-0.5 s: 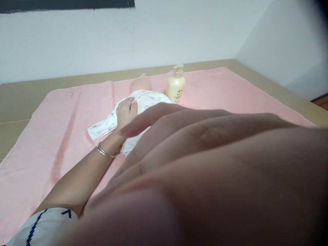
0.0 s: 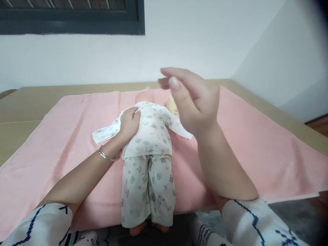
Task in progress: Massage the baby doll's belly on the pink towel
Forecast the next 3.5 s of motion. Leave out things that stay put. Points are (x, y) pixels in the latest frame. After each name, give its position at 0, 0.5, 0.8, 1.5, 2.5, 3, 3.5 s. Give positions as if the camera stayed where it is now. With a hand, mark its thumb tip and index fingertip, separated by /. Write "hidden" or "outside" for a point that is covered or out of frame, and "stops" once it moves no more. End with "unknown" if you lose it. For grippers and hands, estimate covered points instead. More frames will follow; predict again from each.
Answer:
left hand: (139, 111)/(141, 108) (154, 86)/(167, 85) (159, 81)/(169, 86) (142, 94)/(157, 98) (108, 101)/(145, 96) unknown
right hand: (173, 78)/(157, 74) (182, 92)/(179, 75) (181, 93)/(175, 85) (170, 96)/(167, 86) (109, 144)/(103, 80) (108, 193)/(91, 123) (103, 170)/(93, 111)

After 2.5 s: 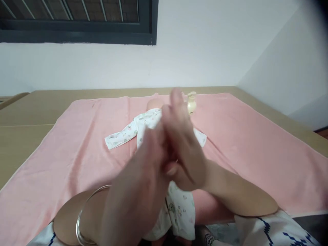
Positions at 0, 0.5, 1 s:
right hand: (157, 163)/(155, 101) (168, 216)/(149, 144) (150, 189)/(147, 131)

